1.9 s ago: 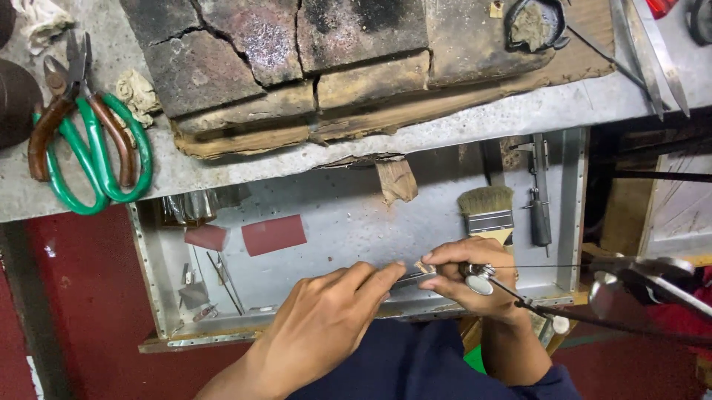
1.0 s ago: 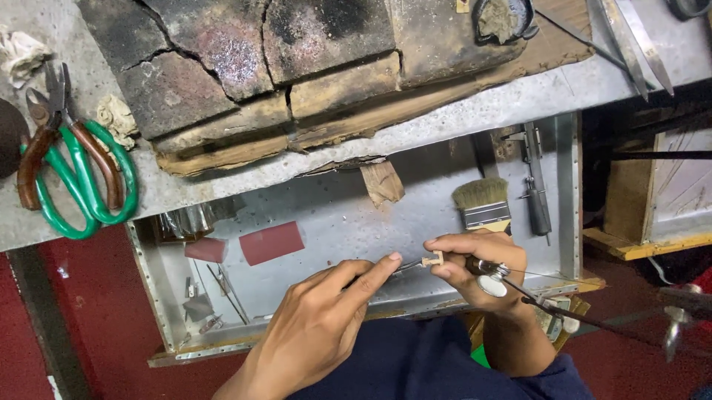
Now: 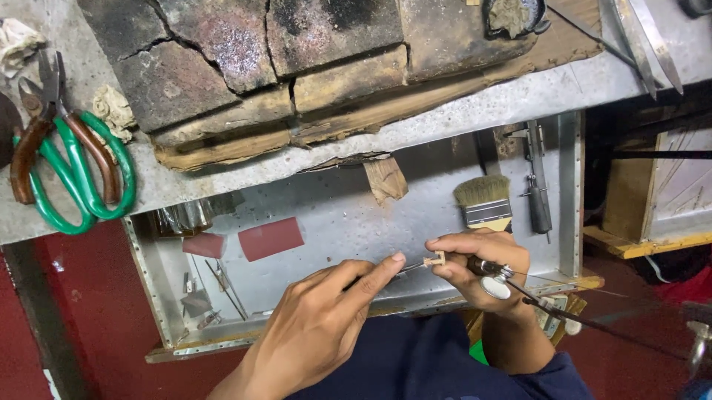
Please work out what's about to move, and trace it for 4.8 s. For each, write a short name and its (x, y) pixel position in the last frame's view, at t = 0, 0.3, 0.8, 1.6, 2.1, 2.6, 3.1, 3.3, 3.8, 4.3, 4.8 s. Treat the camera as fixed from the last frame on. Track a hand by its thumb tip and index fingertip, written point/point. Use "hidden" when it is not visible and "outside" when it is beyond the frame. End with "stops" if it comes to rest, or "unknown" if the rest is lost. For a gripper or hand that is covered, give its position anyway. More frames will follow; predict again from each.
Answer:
jeweler's saw: (583, 304) (581, 304) (586, 305) (625, 309) (627, 312) (631, 315) (629, 314) (628, 313) (626, 310) (621, 306) (621, 305)
small square metal jewelry piece: (435, 259) (435, 260) (441, 263) (471, 266) (472, 266) (472, 269) (470, 268) (469, 267) (467, 266) stops
metal tweezers: (400, 272) (402, 275) (409, 277) (440, 282) (443, 281) (440, 284) (439, 282) (437, 282) (430, 281) stops
left hand: (364, 295)/(398, 257) (367, 297)/(400, 260) (366, 309)/(405, 263) (382, 306)/(438, 265) (390, 306)/(440, 265) (383, 307)/(437, 265) (385, 309)/(435, 264) (383, 309)/(435, 264) (375, 298)/(424, 261) (374, 304)/(423, 262) (373, 304)/(423, 262)
right hand: (434, 269)/(429, 243) (434, 270)/(428, 244) (440, 270)/(435, 247) (469, 274)/(463, 251) (469, 272)/(464, 250) (468, 277)/(465, 253) (468, 276)/(464, 253) (465, 274)/(462, 252) stops

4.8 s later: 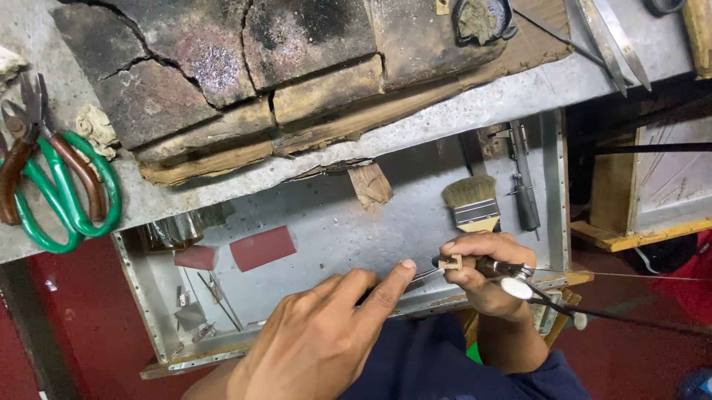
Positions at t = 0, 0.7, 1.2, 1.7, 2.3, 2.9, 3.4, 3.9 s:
jeweler's saw: (601, 297) (661, 347) (675, 356) (661, 347) (570, 289) (522, 267) (463, 228) (447, 252)
small square metal jewelry piece: (451, 262) (484, 284) (482, 288) (473, 285) (428, 265) (404, 255) (398, 242) (391, 228)
metal tweezers: (415, 281) (443, 299) (439, 304) (433, 303) (405, 279) (395, 257) (387, 241) hidden
left hand: (362, 308)/(409, 264) (399, 341)/(434, 277) (379, 338)/(429, 286) (372, 331)/(424, 284) (377, 310)/(400, 264) (368, 298)/(384, 246) (363, 275)/(377, 224) (356, 275)/(377, 224)
right hand: (450, 269)/(445, 249) (478, 293)/(475, 263) (474, 299)/(472, 271) (469, 295)/(465, 265) (425, 276)/(428, 251) (407, 269)/(408, 246) (418, 227)/(423, 233) (393, 239)/(410, 243)

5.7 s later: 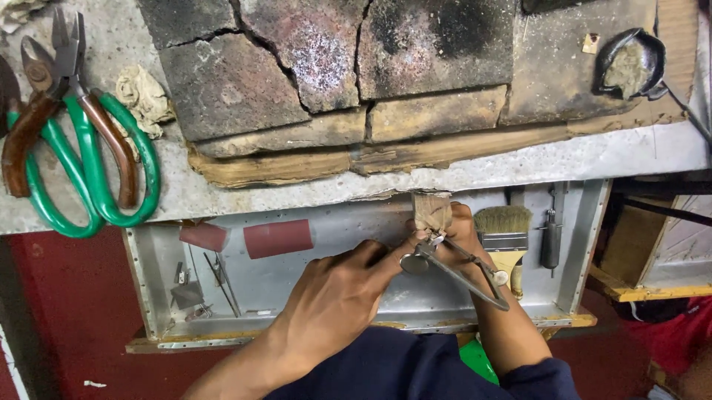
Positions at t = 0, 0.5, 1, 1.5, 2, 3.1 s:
jeweler's saw: (456, 267) (449, 259) (448, 254) (442, 253) (433, 265) (440, 253)
right hand: (434, 218)/(429, 220) (425, 229)/(428, 230) (430, 227)/(439, 234) (435, 234)/(441, 241) (433, 228)/(431, 237) (424, 249)/(440, 253)

